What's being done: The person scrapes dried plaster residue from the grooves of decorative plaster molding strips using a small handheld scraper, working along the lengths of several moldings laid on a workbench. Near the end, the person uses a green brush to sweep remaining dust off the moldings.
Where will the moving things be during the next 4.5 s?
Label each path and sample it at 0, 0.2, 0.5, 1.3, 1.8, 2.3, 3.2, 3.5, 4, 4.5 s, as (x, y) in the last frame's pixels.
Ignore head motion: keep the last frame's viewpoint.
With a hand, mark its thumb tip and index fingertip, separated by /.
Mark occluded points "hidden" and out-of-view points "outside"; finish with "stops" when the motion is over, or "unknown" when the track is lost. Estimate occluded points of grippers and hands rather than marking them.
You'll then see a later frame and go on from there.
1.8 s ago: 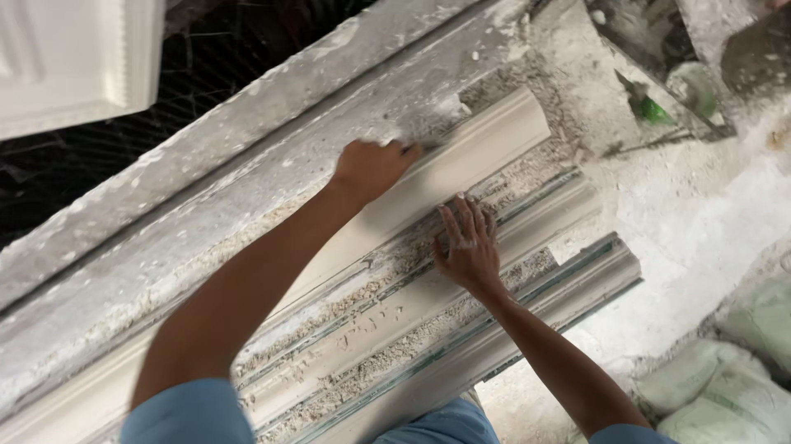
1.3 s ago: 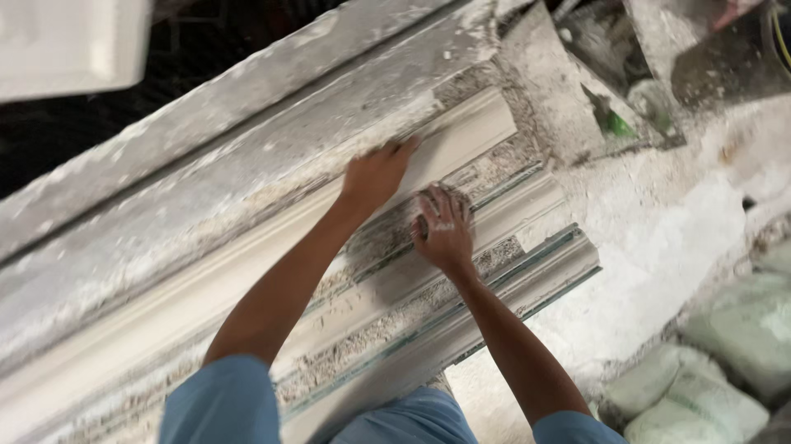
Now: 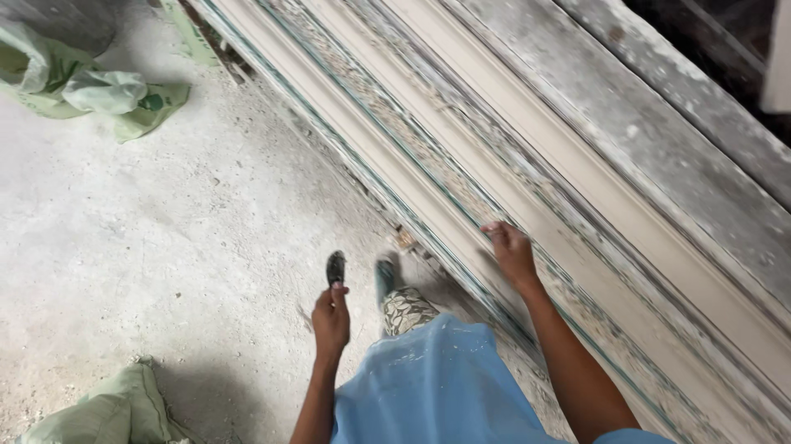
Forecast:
small metal scraper with purple and yellow handle: (336, 284) (331, 261) (313, 174) (346, 31) (354, 48) (362, 52) (321, 31) (321, 24) (301, 9) outside
left hand: (337, 286)/(344, 293) (330, 246)/(336, 260) (305, 161)/(311, 182) (329, 26)/(339, 7) (345, 45)/(342, 47) (353, 53)/(350, 51) (304, 33)/(307, 23) (308, 19)/(312, 16) (299, 3)/(309, 21) outside
right hand: (492, 225)/(483, 224) (443, 203)/(442, 189) (337, 164)/(339, 129) (345, 44)/(359, 40) (343, 45)/(351, 37) (355, 47)/(364, 39) (315, 32)/(324, 25) (318, 23)/(325, 19) (293, 62)/(308, 29) (432, 186)/(453, 189)

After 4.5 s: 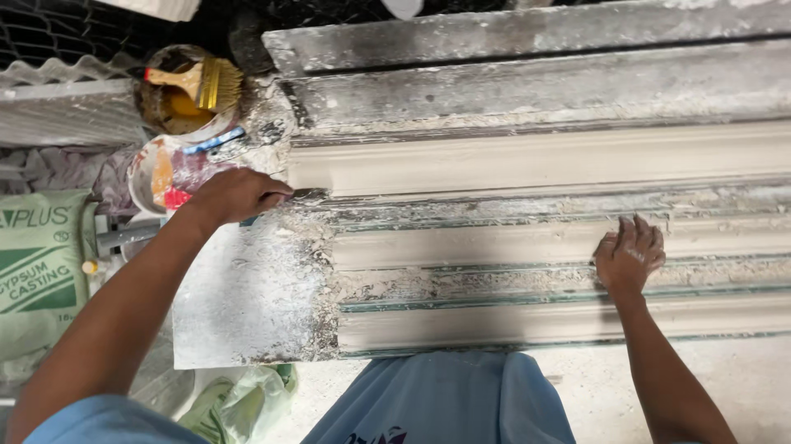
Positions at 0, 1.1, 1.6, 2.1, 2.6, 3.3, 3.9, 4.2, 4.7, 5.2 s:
small metal scraper with purple and yellow handle: (290, 195) (367, 199) (443, 198) (476, 202) (402, 210) (385, 184) (426, 187) (638, 177) (446, 209) (643, 184)
left hand: (291, 198)/(295, 194) (355, 211)/(364, 196) (429, 198)/(434, 191) (457, 207)/(457, 201) (375, 219)/(406, 203) (384, 190)/(377, 177) (428, 189)/(417, 177) (624, 183)/(615, 180) (414, 213)/(453, 198) (632, 189)/(659, 184)
right hand: (609, 236)/(622, 218) (601, 217)/(614, 200) (601, 215)/(614, 197) (594, 217)/(608, 198) (578, 228)/(593, 207) (693, 212)/(702, 196) (678, 213)/(692, 194) (680, 211)/(700, 190) (679, 214)/(698, 198) (703, 231)/(720, 211)

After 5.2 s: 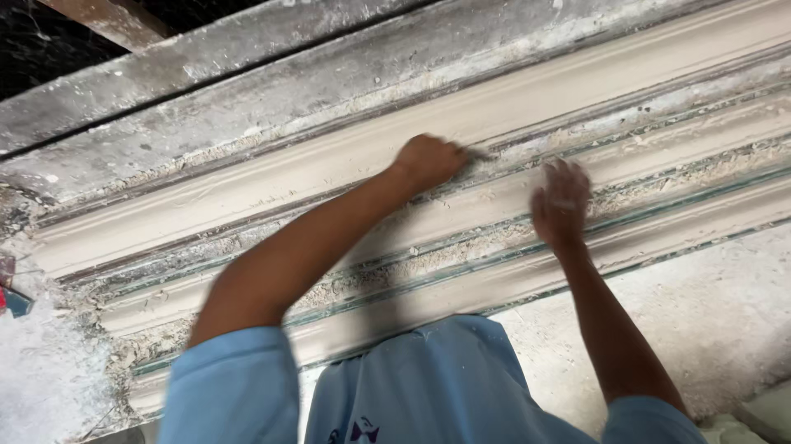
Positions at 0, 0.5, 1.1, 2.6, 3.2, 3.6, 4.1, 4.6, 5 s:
small metal scraper with purple and yellow handle: (462, 154) (329, 201) (467, 144) (573, 87) (504, 215) (511, 225) (498, 198) (465, 151) (635, 102)
left hand: (452, 162)/(478, 150) (296, 215)/(327, 194) (469, 154)/(453, 153) (564, 89)/(552, 87) (518, 226)/(497, 221) (530, 234)/(507, 232) (505, 218)/(488, 202) (452, 163)/(468, 141) (618, 107)/(638, 101)
right hand: (540, 183)/(550, 159) (539, 204)/(558, 176) (559, 199)/(568, 170) (618, 114)/(638, 85) (592, 137)/(582, 135) (539, 171)/(531, 170) (603, 137)/(595, 134) (702, 107)/(731, 69) (688, 121)/(712, 83)

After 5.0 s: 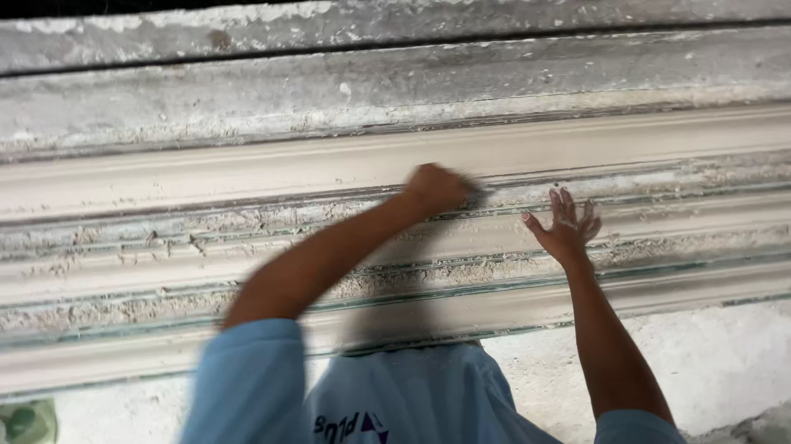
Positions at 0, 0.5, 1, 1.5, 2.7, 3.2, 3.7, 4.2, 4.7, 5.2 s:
small metal scraper with purple and yellow handle: (466, 190) (320, 208) (425, 186) (487, 188) (406, 177) (525, 165) (359, 203) (393, 195) (540, 181) (534, 185)
left hand: (449, 191)/(471, 190) (311, 211)/(337, 195) (407, 189)/(430, 185) (478, 194)/(475, 191) (403, 183)/(404, 170) (525, 167)/(519, 161) (325, 213)/(365, 199) (366, 202)/(404, 191) (529, 185)/(528, 180) (520, 188)/(525, 183)
right hand: (522, 217)/(552, 187) (513, 227)/(537, 198) (511, 225)/(535, 194) (500, 227)/(528, 195) (630, 185)/(646, 168) (628, 193)/(637, 174) (631, 194)/(638, 176) (632, 196)/(638, 178) (635, 195)/(639, 178) (626, 197)/(632, 180)

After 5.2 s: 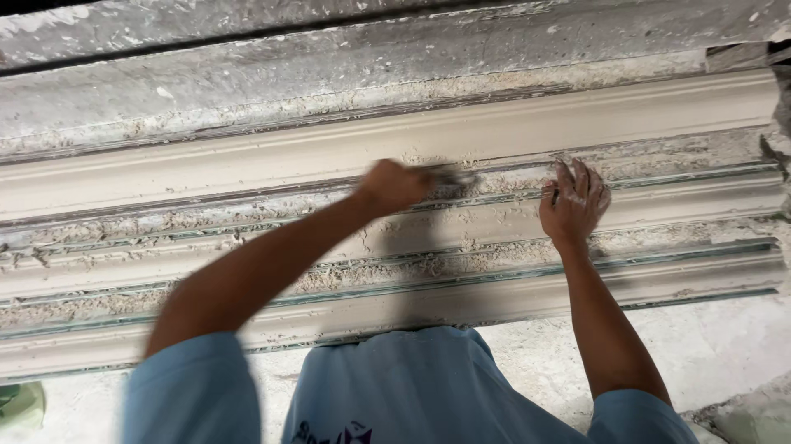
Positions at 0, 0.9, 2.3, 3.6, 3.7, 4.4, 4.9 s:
small metal scraper with purple and yellow handle: (431, 176) (480, 168) (433, 180) (508, 183) (499, 179) (473, 169) (445, 175)
left hand: (416, 180)/(423, 174) (458, 181)/(471, 165) (417, 189)/(440, 172) (471, 186)/(489, 169) (466, 189)/(481, 170) (439, 179)/(449, 163) (445, 181)/(460, 167)
right hand: (550, 183)/(558, 164) (541, 188)/(550, 168) (533, 191)/(542, 171) (536, 191)/(547, 170) (538, 192)/(549, 171) (518, 189)/(536, 165) (632, 168)/(652, 142)

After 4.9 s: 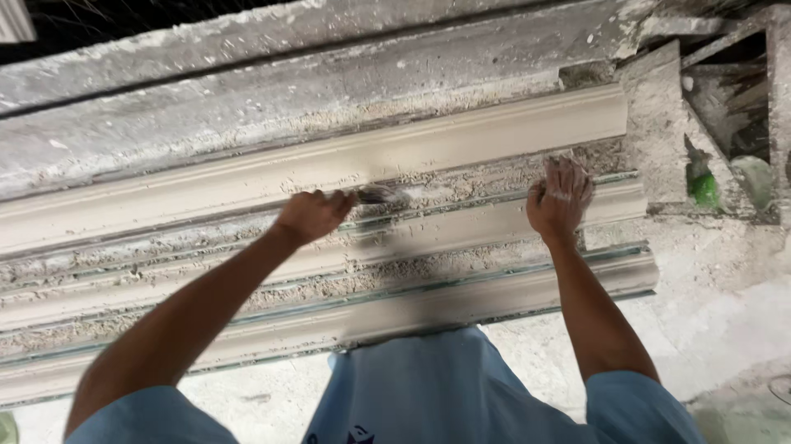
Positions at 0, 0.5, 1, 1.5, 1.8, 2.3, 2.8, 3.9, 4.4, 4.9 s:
small metal scraper with purple and yellow handle: (360, 196) (411, 193) (378, 190) (401, 189) (419, 185) (376, 203) (404, 196) (429, 244) (341, 317) (241, 437)
left hand: (360, 202)/(374, 188) (389, 202)/(404, 185) (356, 200)/(369, 188) (387, 195)/(404, 185) (404, 201)/(420, 183) (365, 215)/(395, 203) (395, 208)/(419, 196) (435, 254)/(422, 241) (352, 327)/(340, 319) (255, 442)/(246, 437)
right hand: (540, 177)/(555, 152) (547, 187)/(556, 163) (549, 196)/(558, 172) (547, 198)/(555, 174) (543, 194)/(551, 169) (540, 189)/(548, 164) (606, 163)/(611, 151) (611, 145)/(632, 128) (502, 117)/(506, 87) (268, 285)/(256, 276)

